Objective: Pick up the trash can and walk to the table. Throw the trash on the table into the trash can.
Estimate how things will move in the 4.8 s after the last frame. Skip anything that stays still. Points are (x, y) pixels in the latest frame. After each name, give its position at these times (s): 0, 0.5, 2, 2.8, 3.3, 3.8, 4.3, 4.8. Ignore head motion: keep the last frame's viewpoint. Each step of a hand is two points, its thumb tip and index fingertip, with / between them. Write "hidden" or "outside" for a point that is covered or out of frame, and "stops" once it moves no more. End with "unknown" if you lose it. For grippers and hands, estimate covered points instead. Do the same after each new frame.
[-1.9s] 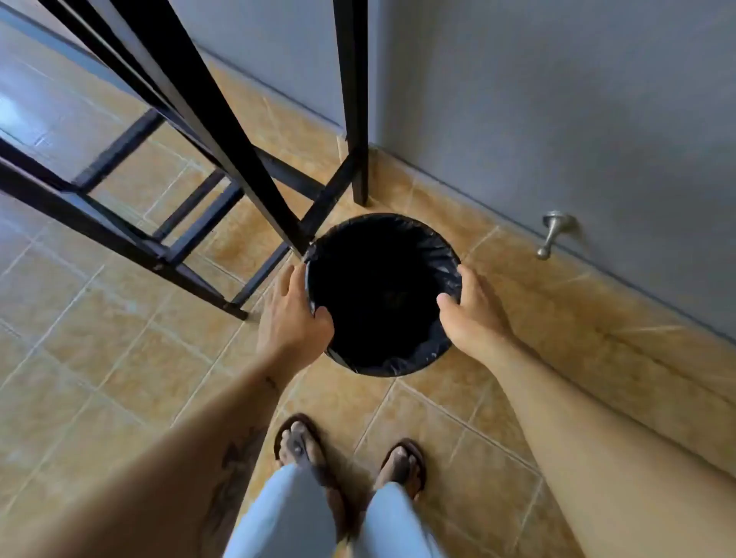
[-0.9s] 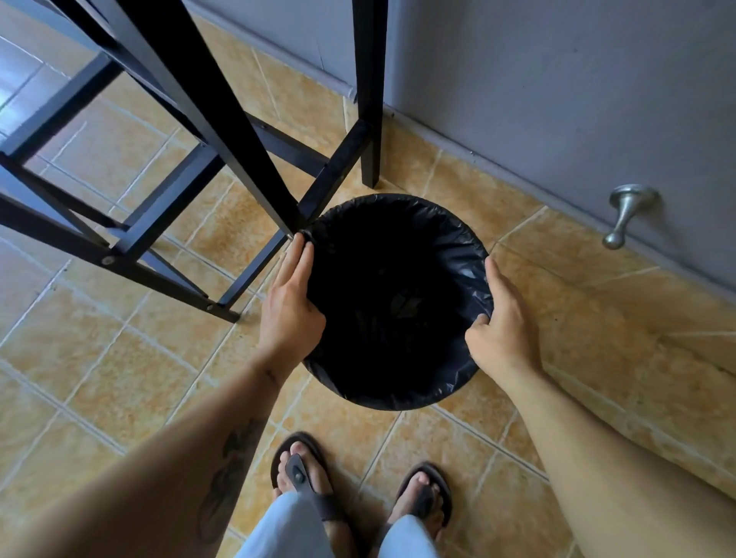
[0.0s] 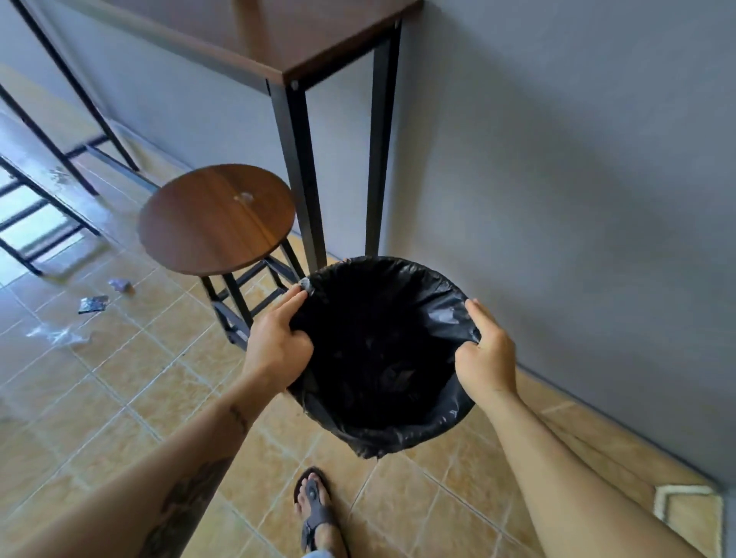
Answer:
black-lined trash can: (385, 354) (213, 420) outside outside outside outside outside outside
left hand: (293, 337)/(310, 287) outside outside outside outside outside outside outside
right hand: (475, 353)/(468, 305) (489, 335)/(447, 202) outside outside outside outside outside outside

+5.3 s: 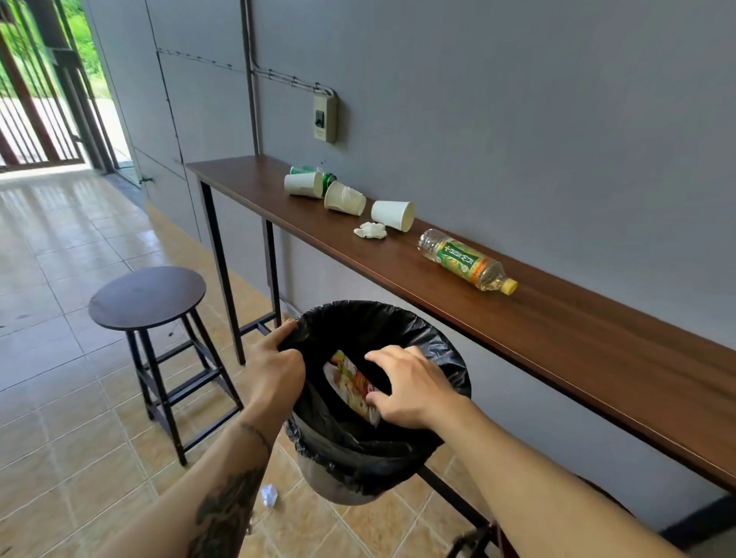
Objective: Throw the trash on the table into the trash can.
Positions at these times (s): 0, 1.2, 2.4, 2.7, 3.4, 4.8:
black-lined trash can: (374, 395) (336, 336) (275, 307) (297, 298) (292, 298) (273, 273)
colorful snack wrapper: (351, 385) (328, 360) hidden hidden hidden hidden
plastic bottle with yellow cap: (465, 261) (360, 242) (263, 317) (288, 306) (280, 304) (263, 280)
crumpled white tissue: (370, 230) (370, 230) (370, 230) (360, 221) (266, 250) hidden
white paper cup: (392, 215) (392, 215) (392, 215) (375, 200) (269, 225) (291, 277)
cream paper cup: (345, 199) (345, 199) (345, 199) (345, 199) (345, 199) (280, 182)
left hand: (292, 363)/(300, 316) (267, 311)/(267, 280) (213, 287)/(216, 257) (234, 282)/(235, 254) (227, 282)/(227, 252) (217, 257)/(212, 234)
right hand: (369, 392)/(367, 350) (374, 264)/(366, 227) (351, 228)/(355, 199) (364, 229)/(364, 213) (279, 242)/(268, 244) (288, 193)/(280, 165)

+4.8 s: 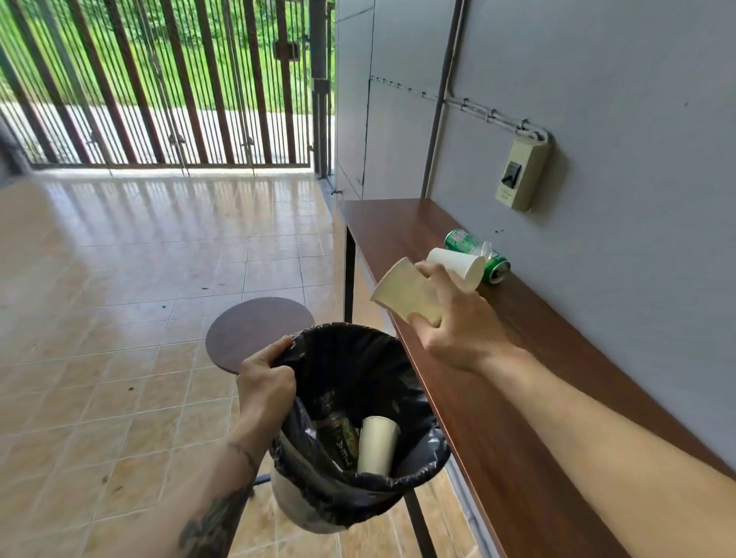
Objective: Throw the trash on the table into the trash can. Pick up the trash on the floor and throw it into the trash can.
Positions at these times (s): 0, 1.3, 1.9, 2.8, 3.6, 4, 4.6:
black-lined trash can: (357, 423) (357, 386) (345, 369) (335, 380) (272, 444) (56, 544) outside
plastic bottle with yellow cap: (336, 434) (347, 389) hidden hidden hidden hidden hidden
white paper cup: (377, 445) (383, 406) (375, 390) (358, 398) (306, 463) outside outside
cream paper cup: (408, 292) (355, 421) (339, 410) (327, 422) (255, 501) outside outside
white paper cup: (458, 267) (414, 255) (337, 383) (320, 395) (248, 474) outside outside
green soda can: (477, 254) (477, 254) (450, 243) (382, 260) (271, 420) (72, 506) outside
left hand: (289, 376)/(298, 338) (301, 342)/(310, 308) (286, 340)/(296, 297) (267, 356)/(268, 319) (163, 432)/(179, 371) outside outside
right hand: (411, 319)/(414, 270) (423, 279)/(427, 247) (428, 275)/(441, 245) (407, 279)/(393, 250) (323, 388)/(325, 334) (185, 450)/(207, 397) (82, 509)/(96, 446)

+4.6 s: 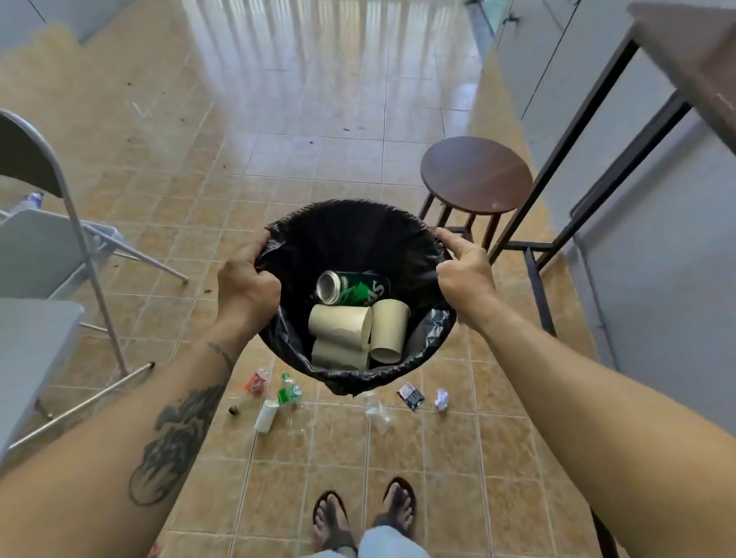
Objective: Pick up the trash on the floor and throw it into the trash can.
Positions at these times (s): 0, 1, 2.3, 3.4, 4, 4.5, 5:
black-lined trash can: (357, 295) (333, 331) stops
white paper cup: (389, 330) (350, 344) stops
white paper cup: (340, 324) (329, 345) stops
green soda can: (352, 288) (331, 328) stops
crumpled paper ball: (442, 399) (442, 399) (438, 411) (412, 397) (412, 328) (352, 323) (350, 329)
small black packet: (411, 396) (411, 396) (411, 396) (402, 405) (406, 327) (352, 334) (349, 340)
clear plastic cup: (370, 404) (370, 404) (370, 404) (369, 391) (383, 340) (325, 342) (317, 344)
left hand: (263, 278)/(274, 232) (293, 331)/(293, 315) (387, 404)/(392, 394) (373, 400)/(372, 380) (384, 340)/(379, 322) (329, 334)/(323, 322) (319, 364)/(324, 359)
right hand: (443, 275)/(436, 233) (363, 319)/(363, 303) (430, 414)/(434, 397) (406, 416)/(406, 402) (402, 342)/(403, 326) (352, 340)/(353, 315) (364, 377)/(365, 362)

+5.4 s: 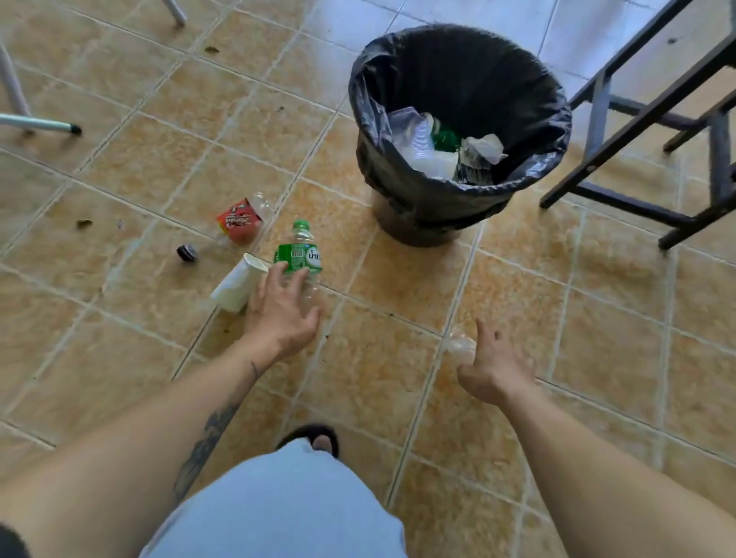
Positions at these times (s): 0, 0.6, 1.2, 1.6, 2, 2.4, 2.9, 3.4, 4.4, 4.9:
clear plastic cup: (461, 344) (431, 330) (381, 288) (470, 119) (466, 169) (496, 186) (496, 186) hidden hidden hidden
clear bottle with green label: (298, 262) (297, 279) (308, 271) (362, 36) (434, 127) (421, 162) stops
white paper cup: (238, 283) (238, 283) (238, 283) (238, 283) (238, 283) (238, 283) (244, 317) (257, 322) (364, 97) (430, 121)
clear bottle with red label: (236, 223) (236, 223) (236, 223) (236, 223) (236, 223) (236, 223) (236, 223) (232, 234) (437, 113) (511, 150)
left hand: (321, 306)/(305, 271) (320, 332)/(318, 306) (330, 332)/(274, 267) (388, 125)/(323, 14) (432, 103)/(403, 63) (267, 217)/(266, 196) (210, 330)/(212, 284) (210, 347)/(210, 298) (364, 107)/(321, 71) (320, 171)/(316, 152)
right hand: (466, 369)/(482, 316) (426, 350)/(445, 306) (384, 316)/(393, 253) (466, 138)/(500, 79) (487, 150)/(529, 94) (358, 162)/(368, 95) (237, 265)/(227, 219) (241, 250)/(235, 219) (429, 133)/(460, 100) (377, 144)/(390, 83)

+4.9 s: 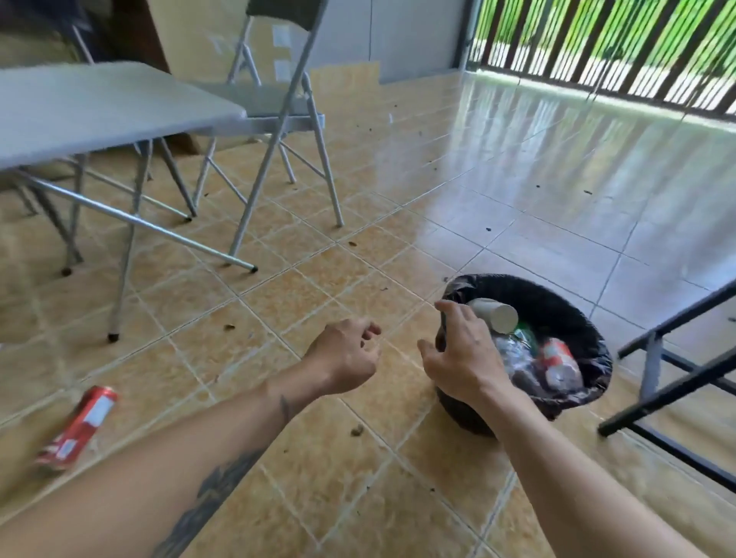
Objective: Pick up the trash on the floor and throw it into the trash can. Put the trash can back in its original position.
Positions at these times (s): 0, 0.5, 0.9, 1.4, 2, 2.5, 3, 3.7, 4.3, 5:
black-lined trash can: (523, 351) (523, 351) (523, 351) (523, 351) (523, 351) (523, 351) (523, 351) (523, 351) (494, 329) (505, 289)
clear bottle with green label: (517, 349) (517, 349) (517, 349) (517, 349) (517, 349) (517, 349) (517, 349) (517, 349) (476, 329) (483, 289)
white paper cup: (493, 315) (493, 315) (493, 315) (493, 315) (493, 315) (493, 315) (493, 315) (493, 315) (446, 325) (450, 289)
clear bottle with red label: (558, 362) (558, 362) (558, 362) (558, 362) (558, 362) (558, 362) (558, 362) (558, 362) (530, 348) (555, 308)
red soda can: (78, 428) (33, 428) (2, 428) (38, 441) (128, 378) (218, 231) (461, 214) (526, 271) (511, 324) (533, 277)
left hand: (380, 346)/(380, 331) (2, 424)/(39, 411) outside (8, 476)/(7, 439) (118, 397)/(111, 368) (168, 239)/(188, 182) (399, 177)/(408, 153) (461, 242)/(463, 239) (446, 284)/(444, 264) (427, 238)/(447, 219)
right hand: (421, 339)/(435, 304) (162, 422)/(178, 358) (90, 459)/(110, 406) (83, 494)/(109, 452) (157, 405)/(181, 376) (153, 162)/(220, 178) (473, 165)/(493, 185) (593, 291)/(606, 313) (571, 327)/(581, 319) (603, 302)/(603, 272)

